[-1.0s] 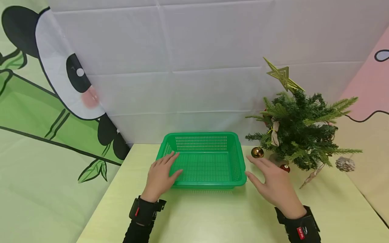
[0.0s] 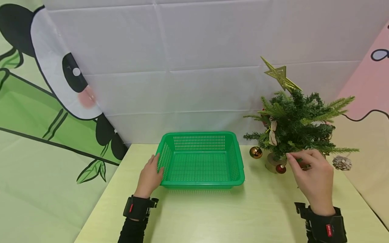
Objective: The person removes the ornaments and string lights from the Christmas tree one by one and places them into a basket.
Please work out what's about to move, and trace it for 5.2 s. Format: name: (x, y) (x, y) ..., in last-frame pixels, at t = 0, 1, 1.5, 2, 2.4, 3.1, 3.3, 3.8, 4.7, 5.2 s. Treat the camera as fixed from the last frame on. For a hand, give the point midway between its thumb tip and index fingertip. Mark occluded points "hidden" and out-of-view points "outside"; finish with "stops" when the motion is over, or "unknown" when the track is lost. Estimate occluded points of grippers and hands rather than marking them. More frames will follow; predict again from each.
small red bauble: (281, 169) (280, 162) (275, 161) (258, 165) (245, 167) (231, 167) (223, 169) hidden hidden (223, 179)
right hand: (283, 155) (273, 152) (268, 153) (251, 153) (238, 159) (222, 162) (215, 169) (213, 177) (211, 175) (221, 165)

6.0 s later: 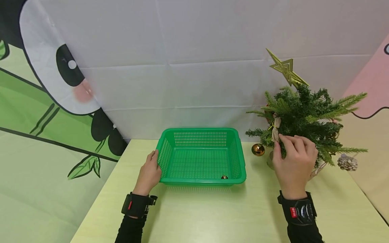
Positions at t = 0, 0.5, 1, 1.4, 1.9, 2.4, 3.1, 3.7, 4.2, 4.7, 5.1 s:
flat wooden ornament: (276, 129) (277, 128) (276, 128) (264, 129) (232, 142) (226, 164) (228, 174) (226, 177) stops
right hand: (272, 138) (276, 137) (278, 138) (267, 140) (234, 152) (224, 166) (227, 168) (227, 164) (238, 154) (246, 155) (252, 151)

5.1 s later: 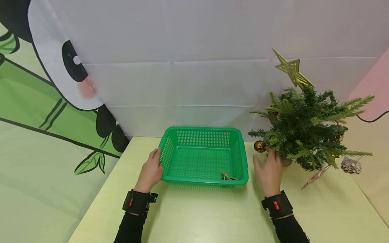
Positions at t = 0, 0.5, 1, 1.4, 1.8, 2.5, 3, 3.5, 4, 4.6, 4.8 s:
gold bauble: (260, 146) (256, 150) (248, 148) (246, 147) (242, 148) (233, 158) (229, 167) (229, 172) (221, 149) stops
right hand: (255, 151) (248, 145) (245, 139) (240, 140) (236, 143) (223, 159) (220, 168) (218, 172) (219, 169) (233, 158) (246, 159)

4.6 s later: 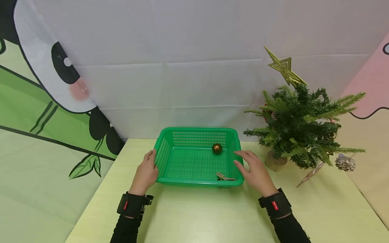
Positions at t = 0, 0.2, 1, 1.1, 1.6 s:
right hand: (229, 158) (242, 159) (262, 163) (262, 164) (270, 165)

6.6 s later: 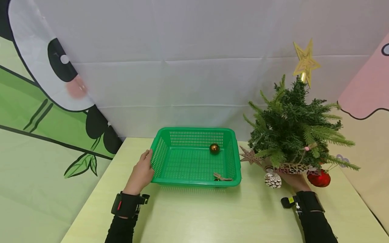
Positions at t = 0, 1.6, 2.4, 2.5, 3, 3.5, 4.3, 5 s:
frosted pine cone: (273, 180) (273, 180) (265, 175) (267, 174) (272, 170) (262, 168) (221, 169) (211, 170)
right hand: (270, 159) (259, 193) (264, 170) (265, 170) (273, 166) (261, 161) (226, 170) (210, 169)

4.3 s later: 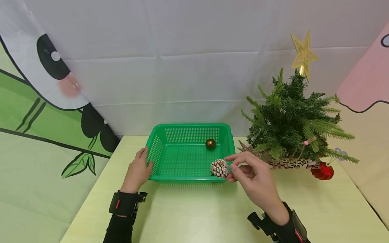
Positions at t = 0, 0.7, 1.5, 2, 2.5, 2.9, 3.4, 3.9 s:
frosted pine cone: (220, 168) (210, 168) (191, 163) stops
right hand: (225, 168) (209, 167) (206, 170) (229, 141) (244, 138) (244, 138) (242, 134) (232, 136)

